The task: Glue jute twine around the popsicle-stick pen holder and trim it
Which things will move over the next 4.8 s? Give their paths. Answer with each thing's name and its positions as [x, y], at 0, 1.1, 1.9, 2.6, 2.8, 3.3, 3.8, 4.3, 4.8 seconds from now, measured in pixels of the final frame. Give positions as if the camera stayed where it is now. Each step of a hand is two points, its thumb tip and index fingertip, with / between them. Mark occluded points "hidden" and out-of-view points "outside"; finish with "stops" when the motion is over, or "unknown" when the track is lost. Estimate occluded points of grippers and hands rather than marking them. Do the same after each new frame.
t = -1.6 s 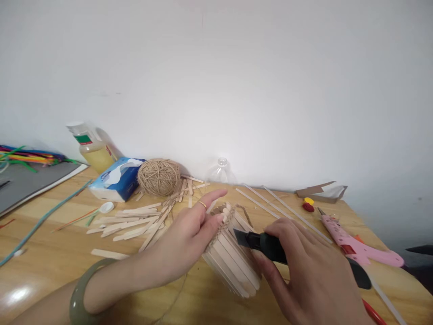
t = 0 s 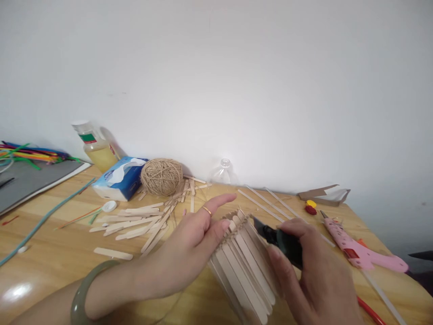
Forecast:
popsicle-stick pen holder with braided twine trim: [242, 265] [238, 269] [245, 253] [246, 264] [245, 263] [248, 282] [237, 261] [235, 258] [240, 263]
black utility knife: [288, 246] [287, 262] [307, 264] [271, 260] [273, 253] [301, 230] [284, 248] [272, 251] [270, 249]
left hand: [226, 217]/[230, 195] [227, 222]/[238, 199] [232, 219]/[233, 197] [238, 236]/[233, 202] [252, 239]/[238, 210] [244, 239]/[245, 227] [237, 222]/[235, 217] [232, 221]/[231, 219] [233, 223]/[229, 224]
right hand: [270, 244]/[273, 234] [265, 258]/[272, 258] [270, 246]/[270, 244] [257, 249]/[252, 249] [260, 245]/[254, 244] [281, 223]/[277, 226] [261, 251]/[276, 247] [253, 246]/[271, 252] [253, 246]/[270, 249]

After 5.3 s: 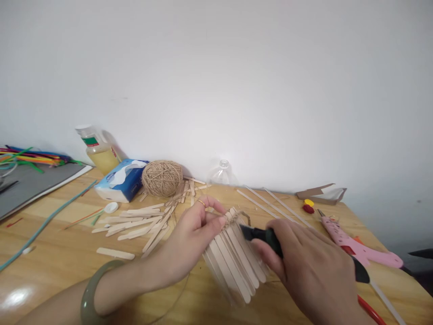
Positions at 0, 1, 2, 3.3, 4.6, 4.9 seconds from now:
popsicle-stick pen holder with braided twine trim: [233, 255] [236, 270] [228, 274] stops
black utility knife: [276, 241] [276, 244] [265, 251] [273, 261] [264, 248] [266, 247]
left hand: [228, 214]/[222, 215] [231, 220]/[220, 226] [230, 227]/[220, 234] [231, 229]/[221, 231] [226, 224]/[211, 231] [227, 225]/[212, 231]
right hand: [255, 234]/[275, 243] [253, 243]/[269, 236] [245, 255]/[266, 252] [253, 259]/[271, 259] [245, 250]/[268, 251] [247, 248]/[269, 251]

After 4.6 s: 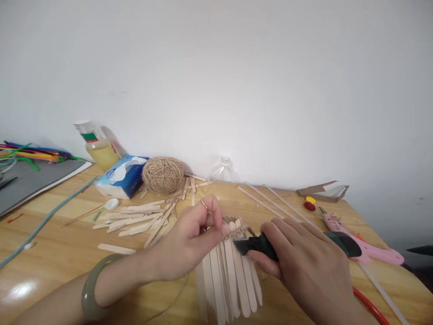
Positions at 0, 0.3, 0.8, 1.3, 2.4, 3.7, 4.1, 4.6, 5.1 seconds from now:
popsicle-stick pen holder with braided twine trim: [228, 269] [230, 272] [227, 272] [227, 275] [230, 281] [230, 279] stops
black utility knife: [268, 246] [270, 245] [270, 248] [270, 247] [272, 252] [273, 251] [272, 264] [271, 255] [271, 254]
left hand: [230, 221]/[214, 229] [230, 222]/[215, 228] [229, 225]/[214, 230] [228, 227]/[214, 230] [228, 230]/[207, 232] [223, 232]/[204, 235] [221, 228]/[202, 231] [221, 233]/[204, 238] [223, 234]/[204, 238]
right hand: [248, 247]/[271, 248] [250, 245]/[272, 249] [250, 249]/[271, 249] [250, 252]/[271, 249] [254, 265]/[269, 251] [256, 260]/[273, 251] [257, 272]/[271, 259] [252, 267]/[272, 256] [253, 269]/[270, 252]

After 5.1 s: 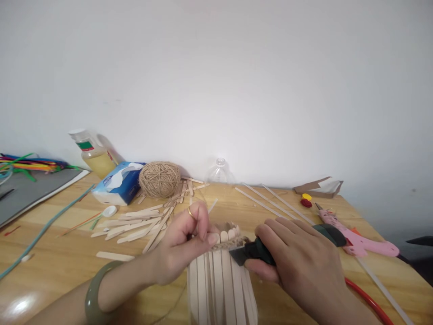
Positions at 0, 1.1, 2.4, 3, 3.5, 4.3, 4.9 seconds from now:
popsicle-stick pen holder with braided twine trim: [221, 278] [223, 279] [232, 253] [227, 250] [231, 238] [234, 233] [232, 234]
black utility knife: [264, 252] [287, 234] [273, 249] [273, 248] [273, 240] [272, 238] [269, 236]
left hand: [215, 234]/[198, 239] [216, 229]/[200, 229] [228, 229]/[225, 237] [226, 228]/[222, 239] [226, 226]/[225, 238] [227, 227]/[222, 239] [226, 220]/[222, 233]
right hand: [245, 267]/[264, 250] [252, 233]/[250, 228] [259, 246]/[275, 248] [247, 245]/[268, 243] [249, 239]/[271, 239] [249, 238]/[269, 235] [247, 233]/[266, 229]

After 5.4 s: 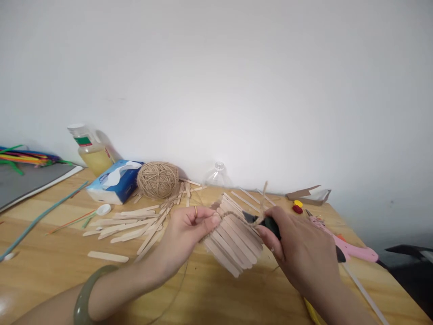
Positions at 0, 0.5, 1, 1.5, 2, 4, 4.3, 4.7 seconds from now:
popsicle-stick pen holder with braided twine trim: [232, 237] [231, 234] [230, 235] [234, 238] [216, 215] [257, 215] [261, 216] [256, 215]
black utility knife: [273, 227] [266, 236] [264, 235] [273, 220] [231, 257] [252, 284] stops
pink hot glue gun: [340, 245] [340, 245] [340, 245] [340, 245] [340, 245] [419, 236] outside [309, 303]
left hand: [224, 217]/[221, 231] [224, 219]/[219, 235] [224, 221]/[216, 239] [223, 219]/[222, 232] [211, 197]/[209, 206] [259, 235]/[261, 241] [257, 222]/[252, 224] [242, 213]/[240, 212]
right hand: [257, 223]/[270, 223] [246, 232]/[266, 235] [243, 231]/[261, 233] [258, 220]/[272, 227] [234, 263]/[236, 258] [364, 229]/[352, 224] [355, 277]/[329, 245] [297, 299]/[285, 286]

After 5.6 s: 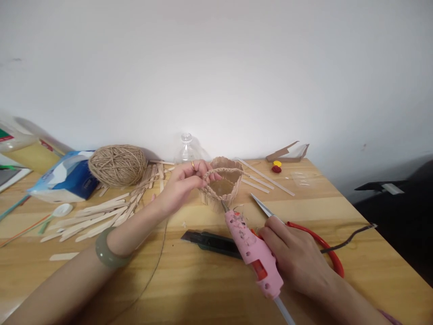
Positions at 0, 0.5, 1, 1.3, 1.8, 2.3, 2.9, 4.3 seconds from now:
popsicle-stick pen holder with braided twine trim: [223, 181] [223, 181] [223, 181] [225, 183] [226, 186] [228, 185] [227, 185] [218, 203]
pink hot glue gun: [253, 252] [258, 249] [262, 246] [289, 240] [323, 200] [372, 186] [350, 196] hidden
left hand: [208, 183]/[204, 182] [207, 183]/[203, 182] [207, 183]/[206, 182] [209, 183]/[208, 181] [220, 191]/[222, 192] [229, 198]/[238, 195] [229, 198]/[235, 196] [214, 210]/[221, 191]
right hand: [268, 235]/[264, 248] [269, 235]/[268, 248] [275, 235]/[272, 246] [285, 237]/[281, 228] [333, 209]/[326, 200] [353, 194]/[353, 202] [338, 203]/[337, 209] unknown

